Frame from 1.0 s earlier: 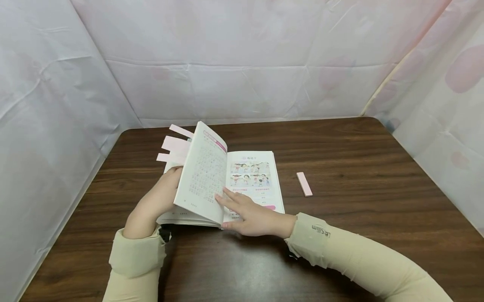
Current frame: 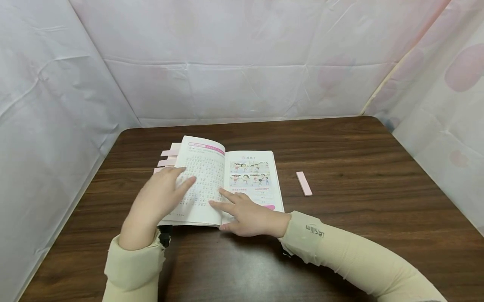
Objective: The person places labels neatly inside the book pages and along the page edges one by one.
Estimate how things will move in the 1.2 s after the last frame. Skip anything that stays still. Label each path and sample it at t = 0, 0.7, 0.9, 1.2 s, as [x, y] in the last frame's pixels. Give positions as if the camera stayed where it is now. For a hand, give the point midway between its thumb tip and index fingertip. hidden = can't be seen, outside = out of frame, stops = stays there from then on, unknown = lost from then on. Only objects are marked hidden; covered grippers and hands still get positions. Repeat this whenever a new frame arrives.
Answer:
left hand: [186, 174] [213, 188] stops
right hand: [212, 217] [216, 218] [218, 218] [228, 218]

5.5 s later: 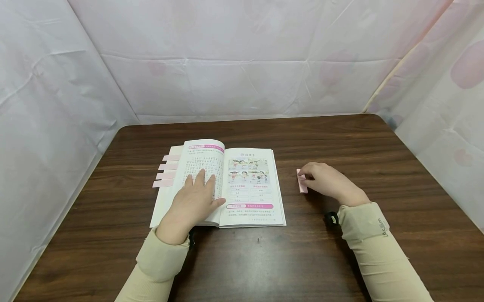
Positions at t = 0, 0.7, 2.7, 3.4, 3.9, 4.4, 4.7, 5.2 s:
right hand: [301, 180] [305, 179] [301, 172] [300, 172] [301, 172] [302, 172] [301, 172] [296, 168]

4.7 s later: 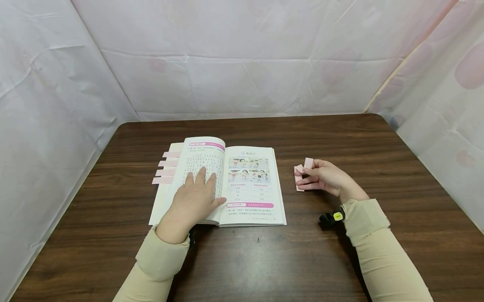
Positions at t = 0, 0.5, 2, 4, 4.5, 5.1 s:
pink sticky label strip: [308, 165] [304, 163] [288, 185] [289, 197] stops
right hand: [302, 172] [297, 168] [280, 184] [275, 185] [272, 191] [286, 176]

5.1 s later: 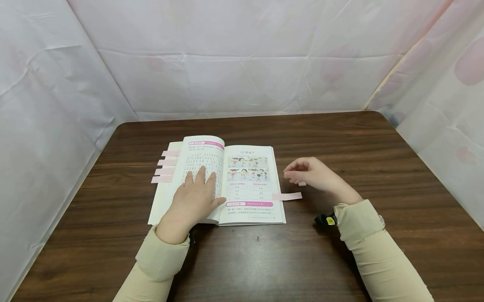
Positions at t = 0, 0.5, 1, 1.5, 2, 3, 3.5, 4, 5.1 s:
right hand: [285, 175] [296, 178] [300, 182] [298, 180] [301, 171] [300, 170] [297, 173] [300, 170] [304, 168]

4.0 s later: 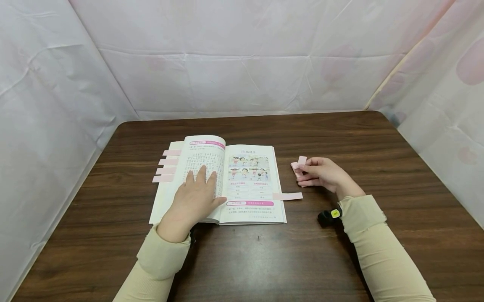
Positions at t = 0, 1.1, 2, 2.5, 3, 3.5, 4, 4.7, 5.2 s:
pink sticky label pad: [298, 173] [299, 172] [298, 172] [298, 172] [302, 182] [302, 182] hidden hidden hidden
pink sticky label strip: [302, 164] [307, 162] [308, 163] [302, 163] [295, 168] [298, 169] [293, 172] [286, 183] [285, 185]
right hand: [301, 169] [305, 167] [307, 168] [301, 169] [296, 165] [294, 167] [290, 172] [280, 182] [278, 186]

